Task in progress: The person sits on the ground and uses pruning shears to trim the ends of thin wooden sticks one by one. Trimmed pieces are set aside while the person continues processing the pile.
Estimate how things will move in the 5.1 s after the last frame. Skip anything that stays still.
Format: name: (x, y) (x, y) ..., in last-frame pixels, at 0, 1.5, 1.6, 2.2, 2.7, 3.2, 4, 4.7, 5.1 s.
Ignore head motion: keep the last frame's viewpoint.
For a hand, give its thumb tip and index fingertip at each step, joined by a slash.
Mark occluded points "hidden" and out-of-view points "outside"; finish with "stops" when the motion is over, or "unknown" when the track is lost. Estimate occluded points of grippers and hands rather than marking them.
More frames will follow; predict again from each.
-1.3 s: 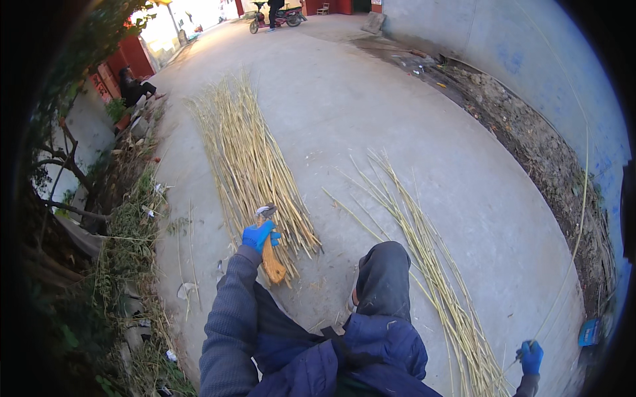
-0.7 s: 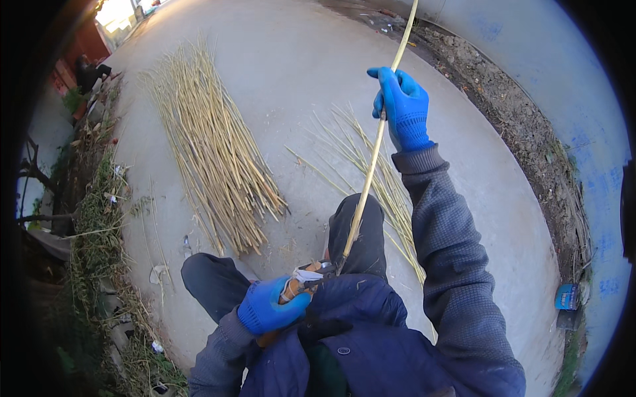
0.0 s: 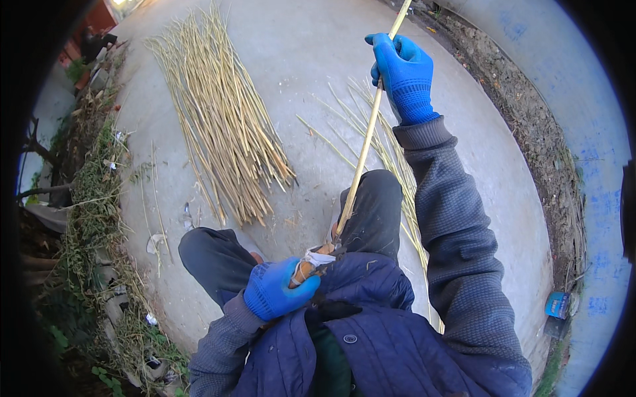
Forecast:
pruning shears with wooden handle: (302, 272) (215, 164) (240, 168) (194, 159) (260, 185) (285, 194) (286, 192) (162, 166) (168, 165)
long thin stick with kinked tip: (379, 94) (220, 134) (253, 143) (262, 175) (281, 162) (326, 173) (306, 165) (318, 217) (317, 208)
left hand: (317, 280)/(307, 274) (208, 136)/(214, 136) (232, 138)/(237, 138) (188, 133)/(193, 131) (248, 148)/(254, 151) (282, 158)/(288, 160) (281, 155)/(286, 157) (154, 142)/(159, 141) (161, 138)/(167, 137)
right hand: (378, 39)/(370, 44) (376, 248)/(370, 227) (348, 224)/(341, 202) (394, 270)/(387, 262) (308, 194)/(305, 187) (370, 226)/(371, 224) (326, 196)/(322, 188) (467, 288)/(466, 285) (469, 293)/(467, 287)

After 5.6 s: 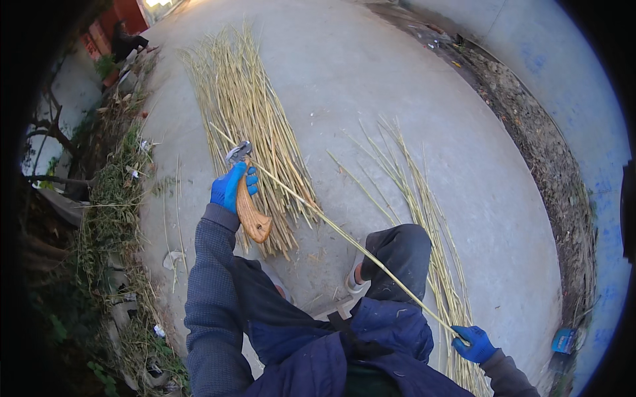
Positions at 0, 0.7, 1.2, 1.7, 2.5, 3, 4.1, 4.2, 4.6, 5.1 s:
pruning shears with wooden handle: (243, 195) (303, 199) (197, 161) (228, 202) (288, 235) (298, 257) (229, 237) (229, 236) (234, 229) (242, 233)
long thin stick with kinked tip: (363, 250) (399, 268) (409, 290) (460, 310) hidden hidden hidden hidden hidden hidden
long pale stick with dark base: hidden hidden hidden hidden hidden hidden hidden hidden (278, 160) (297, 136)
left hand: (242, 164)/(249, 165) (319, 169)/(319, 173) (197, 141)/(201, 137) (239, 183)/(238, 180) (297, 214)/(297, 212) (315, 254)/(316, 249) (233, 232)/(240, 234) (235, 232)/(241, 230) (243, 229)/(247, 223) (247, 217)/(252, 216)
right hand: (456, 342)/(454, 331) (444, 330)/(444, 325) (454, 338)/(454, 333) (447, 294)/(449, 297) (471, 271)/(480, 265) (329, 230)/(320, 213) (285, 204)/(291, 199) (284, 204)/(291, 199) (293, 200)/(295, 197) (318, 175)/(307, 185)

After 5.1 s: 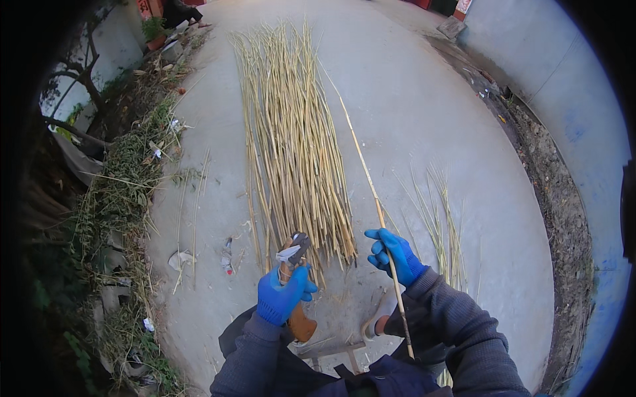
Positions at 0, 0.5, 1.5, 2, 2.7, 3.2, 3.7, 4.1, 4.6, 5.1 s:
pruning shears with wooden handle: (290, 285) (306, 318) outside (348, 396) (361, 366) (366, 322) (338, 267) (367, 296) (347, 275) (342, 272)
long pale stick with dark base: (370, 184) (427, 216) (462, 225) (466, 249) (463, 241) (395, 199) (373, 243) (403, 271) (390, 285) (398, 302)
left hand: (301, 270)/(304, 266) (321, 294)/(324, 292) outside/(370, 396) outside/(357, 396) (384, 366)/(379, 355) (392, 292)/(383, 289) (357, 229)/(355, 228) (385, 261)/(380, 259) (364, 243)/(359, 241) (359, 246)/(355, 241)
right hand: (385, 235)/(367, 240) (429, 272)/(408, 279) (465, 212)/(444, 205) (456, 266)/(432, 253) (453, 259)/(418, 254) (394, 329)/(395, 317) (432, 385)/(433, 377) (419, 338)/(413, 331) (432, 381)/(429, 362) (433, 374)/(430, 369)

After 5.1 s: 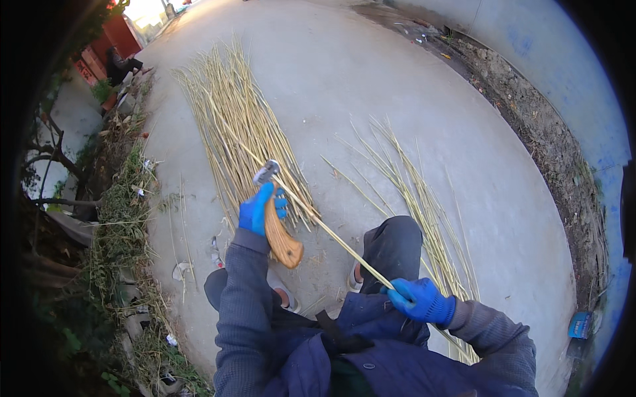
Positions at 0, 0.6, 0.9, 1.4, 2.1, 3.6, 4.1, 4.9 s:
pruning shears with wooden handle: (271, 215) (316, 252) (254, 219) (280, 225) (147, 196) (251, 247) (230, 239) (217, 240)
long pale stick with dark base: (323, 226) (335, 225) (326, 254) (339, 247) (390, 295) hidden hidden hidden
left hand: (272, 188)/(278, 189) (314, 217)/(318, 220) (253, 188)/(260, 191) (279, 197)/(284, 198) (143, 182)/(148, 180) (253, 219)/(260, 224) (227, 215)/(235, 216) (215, 235)/(227, 242)
right hand: (391, 294)/(388, 291) (354, 259)/(353, 254) (392, 314)/(385, 308) (378, 294)/(376, 291) (447, 344)/(449, 338) (484, 309)/(487, 307) (303, 198)/(306, 192) (278, 209)/(286, 209)

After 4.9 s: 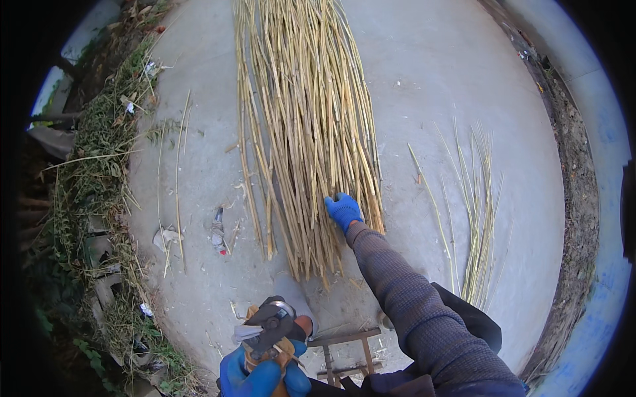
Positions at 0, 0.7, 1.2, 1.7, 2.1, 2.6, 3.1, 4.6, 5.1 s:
pruning shears with wooden handle: (272, 352) (280, 353) (273, 333) (261, 302) outside outside outside (293, 357) (297, 328)
long stick with mottled brown base: hidden (358, 119) (376, 93) (503, 275) hidden (587, 340) (567, 340) (358, 385) (389, 376)
left hand: (274, 358)/(286, 346) (273, 339)/(285, 324) (262, 308)/(279, 291) (247, 277)/(259, 257) outside outside outside (297, 353)/(298, 310) (305, 318)/(305, 280)
right hand: (327, 199)/(336, 198) (363, 194)/(369, 198) (394, 209)/(395, 210) (466, 373)/(442, 368) outside/(473, 388) outside outside outside outside

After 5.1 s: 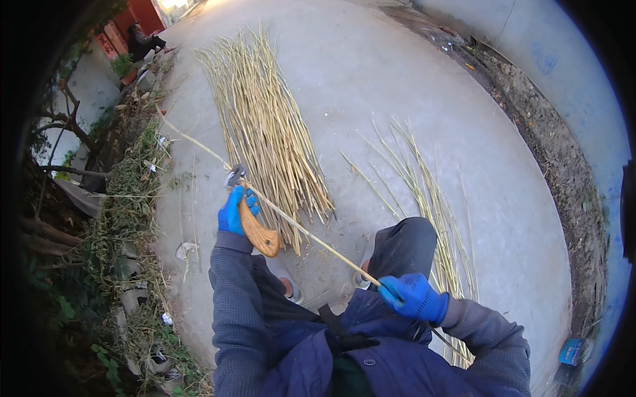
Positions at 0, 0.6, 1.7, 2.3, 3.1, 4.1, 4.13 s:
pruning shears with wooden handle: (245, 212) (318, 252) (269, 231) (233, 219) (214, 212) (318, 276) (315, 278)
long stick with mottled brown base: (286, 217) (321, 200) (315, 243) (348, 251) (466, 305) hidden hidden
short thin stick tip piece: hidden hidden hidden (214, 183) (218, 177) (353, 190) (339, 192)
left hand: (241, 188)/(248, 188) (320, 222)/(326, 226) (267, 209)/(273, 210) (223, 197)/(228, 194) (216, 195)/(221, 190) (337, 272)/(335, 272) (335, 274)/(332, 274)
right hand: (382, 291)/(383, 288) (344, 250)/(343, 251) (359, 282)/(362, 277) (382, 303)/(379, 290) (455, 299)/(458, 300) (360, 224)/(356, 218) (346, 226)/(344, 223)

